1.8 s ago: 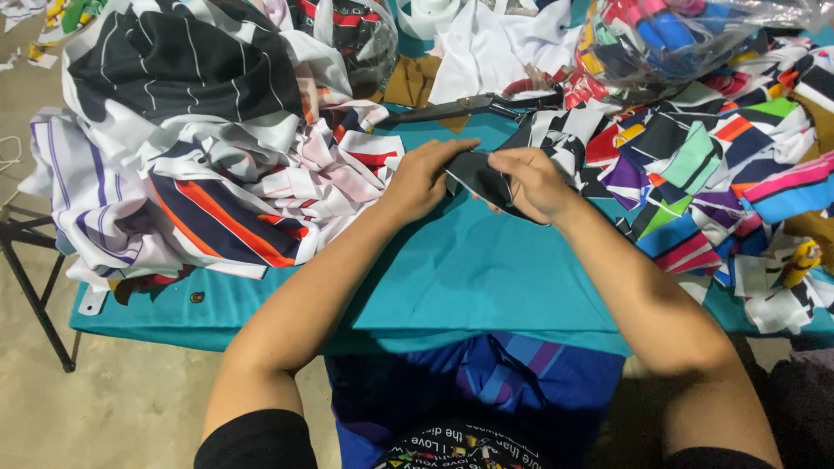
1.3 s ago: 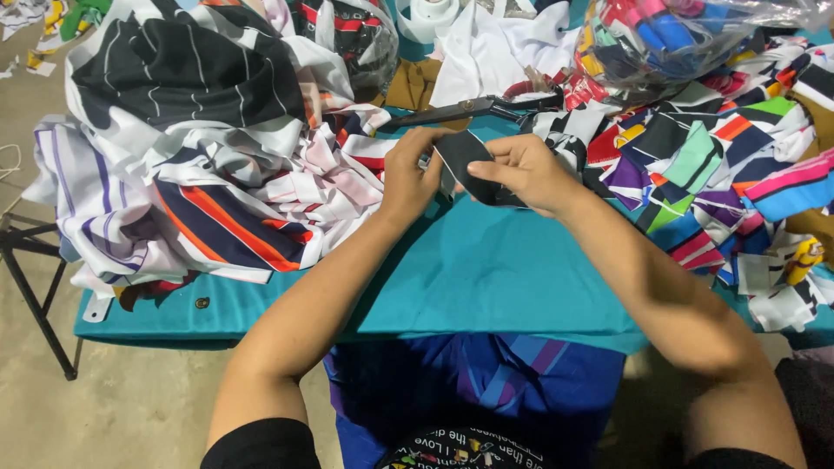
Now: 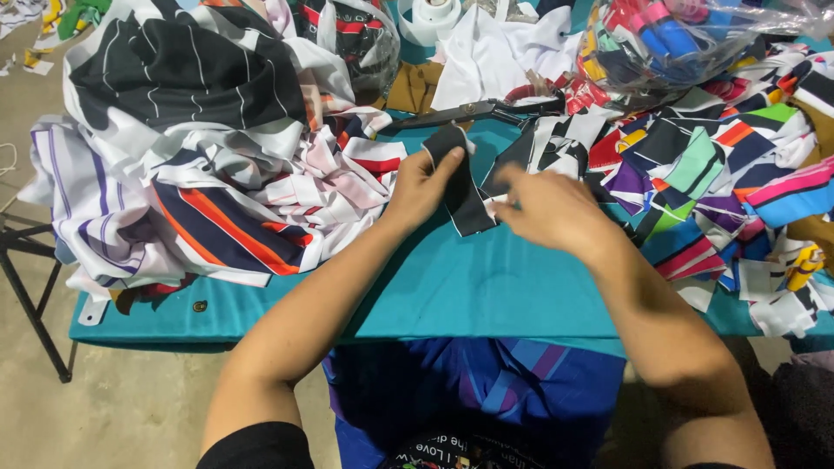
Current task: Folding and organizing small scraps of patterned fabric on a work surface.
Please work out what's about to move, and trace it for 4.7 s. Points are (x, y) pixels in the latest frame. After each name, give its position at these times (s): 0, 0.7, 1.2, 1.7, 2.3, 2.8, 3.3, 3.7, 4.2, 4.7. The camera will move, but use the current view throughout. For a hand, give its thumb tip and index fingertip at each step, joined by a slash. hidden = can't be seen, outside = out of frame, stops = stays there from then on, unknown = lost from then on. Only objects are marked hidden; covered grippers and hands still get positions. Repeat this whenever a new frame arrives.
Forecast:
black and white fabric strip: (460, 185) (469, 179) (466, 178) (476, 187) (490, 164) (495, 167) (498, 208) (493, 199) (497, 190) (469, 179)
left hand: (454, 154)/(458, 167) (479, 168)/(472, 184) (426, 138)/(442, 160) (460, 160)/(459, 174) outside/(650, 456) (522, 368)/(547, 357) (487, 188)/(481, 184) (464, 174)/(455, 182) (477, 199)/(483, 172) (440, 173)/(446, 163)
right hand: (498, 209)/(501, 185) (484, 167)/(471, 138) (468, 192)/(465, 202) (458, 195)/(454, 175) (482, 170)/(485, 167) (491, 165)/(489, 173) (496, 202)/(485, 195) (542, 198)/(541, 187) (485, 142)/(488, 154) (528, 142)/(531, 88)

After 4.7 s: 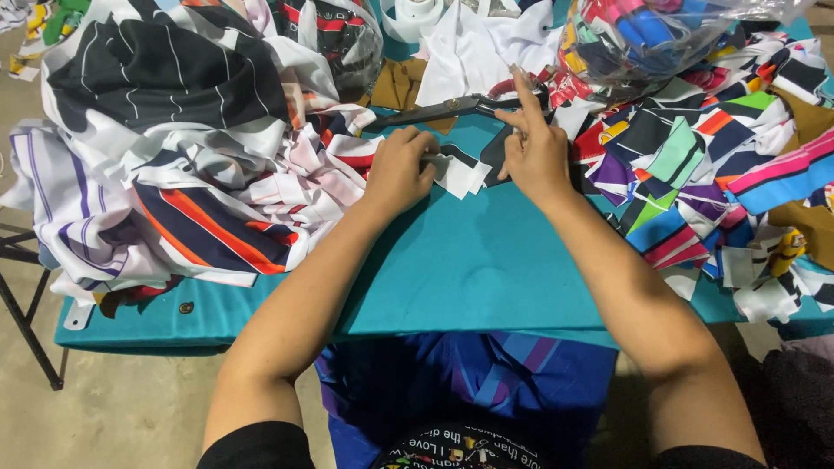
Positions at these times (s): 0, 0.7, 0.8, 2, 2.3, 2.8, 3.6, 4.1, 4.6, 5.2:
black and white fabric strip: (460, 171) (456, 150) (460, 156) (465, 162) (448, 152) (462, 122) (470, 215) (458, 190) (484, 163) (462, 160)
left hand: (431, 166)/(437, 156) (440, 146)/(441, 141) (450, 152)/(454, 149) (452, 163)/(449, 159) (372, 108)/(367, 104) (323, 103)/(304, 67) (434, 134)/(437, 126) (377, 117)/(385, 112) (404, 130)/(418, 127) (446, 144)/(452, 145)
right hand: (516, 132)/(518, 76) (478, 141)/(477, 124) (462, 159)/(468, 116) (484, 141)/(482, 139) (506, 119)/(509, 95) (581, 82)/(581, 67) (573, 95)/(572, 109) (560, 69)/(563, 67) (581, 34)/(608, 26) (486, 148)/(479, 146)

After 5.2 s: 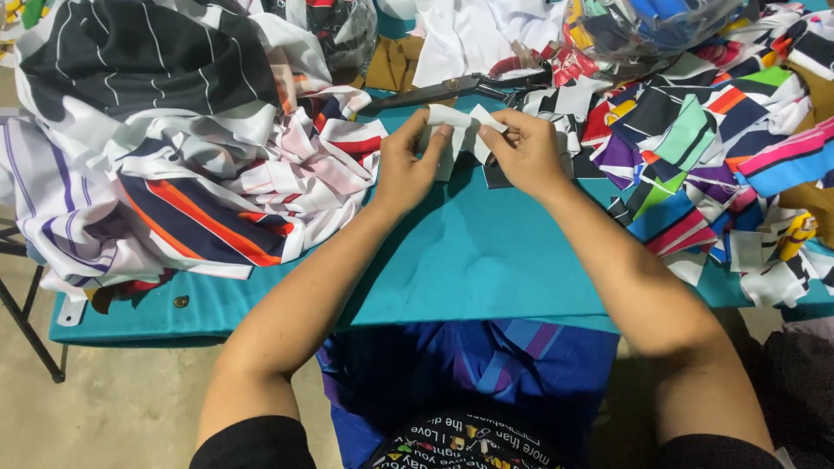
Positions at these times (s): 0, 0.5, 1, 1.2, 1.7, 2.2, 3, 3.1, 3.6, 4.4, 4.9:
black and white fabric strip: (463, 143) (449, 147) (474, 131) (486, 129) (495, 144) (489, 145) (489, 110) (488, 109) (481, 112) (452, 122) (449, 123)
left hand: (446, 127)/(451, 127) (338, 98)/(322, 87) (361, 78)/(366, 69) (394, 113)/(414, 101) (475, 221)/(461, 226) (406, 129)/(421, 98) (354, 90)/(357, 86) (358, 91)/(363, 85) (366, 76)/(364, 82) (443, 142)/(427, 123) (447, 147)/(457, 145)
right hand: (487, 130)/(479, 128) (526, 90)/(523, 103) (611, 59)/(601, 59) (599, 61)/(592, 64) (583, 67)/(575, 71) (588, 64)/(580, 67) (621, 58)/(614, 53) (620, 58)/(612, 51) (626, 59)/(619, 49) (483, 118)/(479, 112) (518, 96)/(515, 92)

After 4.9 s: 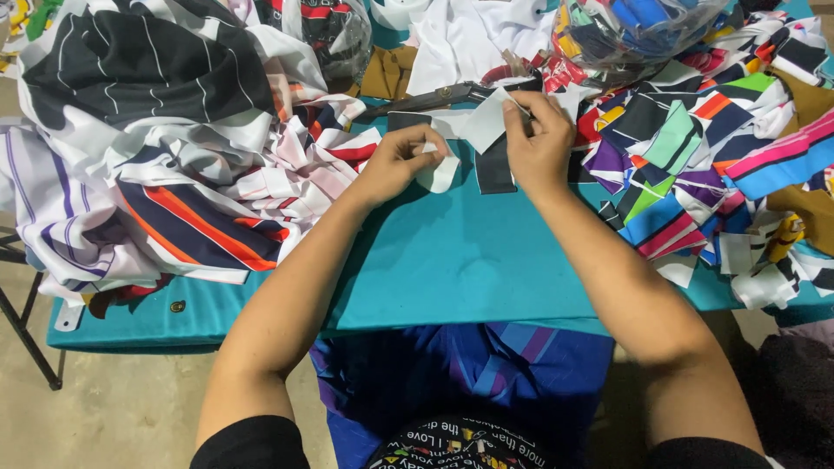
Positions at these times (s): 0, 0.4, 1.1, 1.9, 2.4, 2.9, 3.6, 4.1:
black and white fabric strip: (443, 130) (440, 136) (435, 135) (436, 141) (446, 139) (447, 136) (463, 146) (501, 113)
left hand: (441, 154)/(451, 152) (443, 169)/(458, 153) (444, 173)/(456, 148) (434, 130)/(438, 163) (435, 151)/(443, 134) (435, 151)/(451, 127) (460, 159)/(455, 161) (421, 120)/(405, 148)
right hand: (510, 104)/(507, 100) (475, 128)/(464, 121) (473, 134)/(462, 124) (458, 154)/(444, 149) (436, 179)/(435, 169) (433, 167)/(431, 169) (501, 119)/(487, 116) (603, 66)/(591, 68)

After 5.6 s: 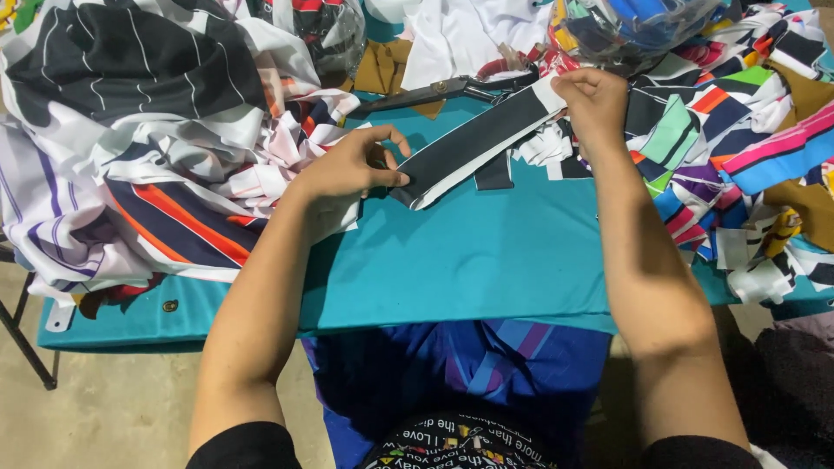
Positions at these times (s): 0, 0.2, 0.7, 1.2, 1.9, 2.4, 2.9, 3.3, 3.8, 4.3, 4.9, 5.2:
black and white fabric strip: (478, 142) (478, 142) (479, 141) (485, 141) (488, 140) (480, 136) (484, 138) (462, 154) (425, 173) (433, 173) (447, 156) (443, 153)
left hand: (409, 179)/(408, 159) (415, 177)/(413, 159) (417, 179)/(416, 155) (420, 194)/(427, 181) (421, 191)/(411, 183) (416, 169)/(420, 169) (414, 178)/(428, 176) (415, 174)/(426, 168) (419, 151)/(419, 163) (415, 176)/(424, 162) (409, 182)/(423, 163) (409, 182)/(424, 161)
right hand: (552, 80)/(553, 78) (551, 82)/(551, 82) (554, 83)/(554, 78) (559, 80)/(558, 78) (561, 79)/(560, 78) (562, 76)/(561, 75) (557, 76)/(556, 78) (494, 100)/(491, 93) (429, 176)/(419, 153) (428, 158)/(434, 170) (427, 194)/(430, 187) (426, 186)/(428, 187)

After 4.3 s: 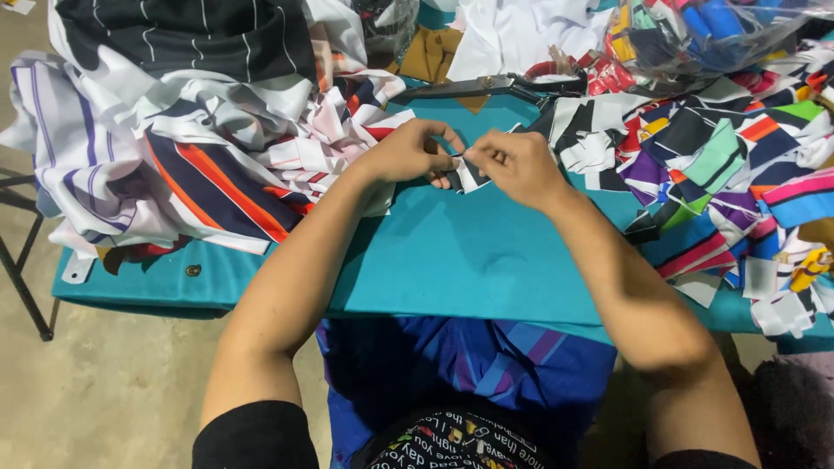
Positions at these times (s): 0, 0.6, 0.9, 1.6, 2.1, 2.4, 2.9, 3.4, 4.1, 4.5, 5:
black and white fabric strip: (474, 167) (491, 151) (487, 147) (489, 147) (487, 148) (489, 146) (487, 159) (480, 159) (472, 137) stops
left hand: (456, 167)/(466, 155) (450, 172)/(466, 155) (449, 173)/(467, 153) (450, 175)/(469, 153) (448, 174)/(468, 154) (449, 159)/(468, 152) (465, 171)/(473, 162) (454, 154)/(473, 138) (441, 140)/(456, 128) (442, 144)/(454, 128) (441, 144)/(448, 129)
right hand: (472, 150)/(476, 164) (464, 187)/(470, 180) (465, 178)/(467, 180) (465, 169)/(467, 175) (464, 165)/(464, 175) (458, 165)/(454, 174) (501, 168)/(469, 113) (479, 156)/(480, 154) (497, 132)/(493, 129) (505, 135)/(499, 129) (507, 137)/(502, 134)

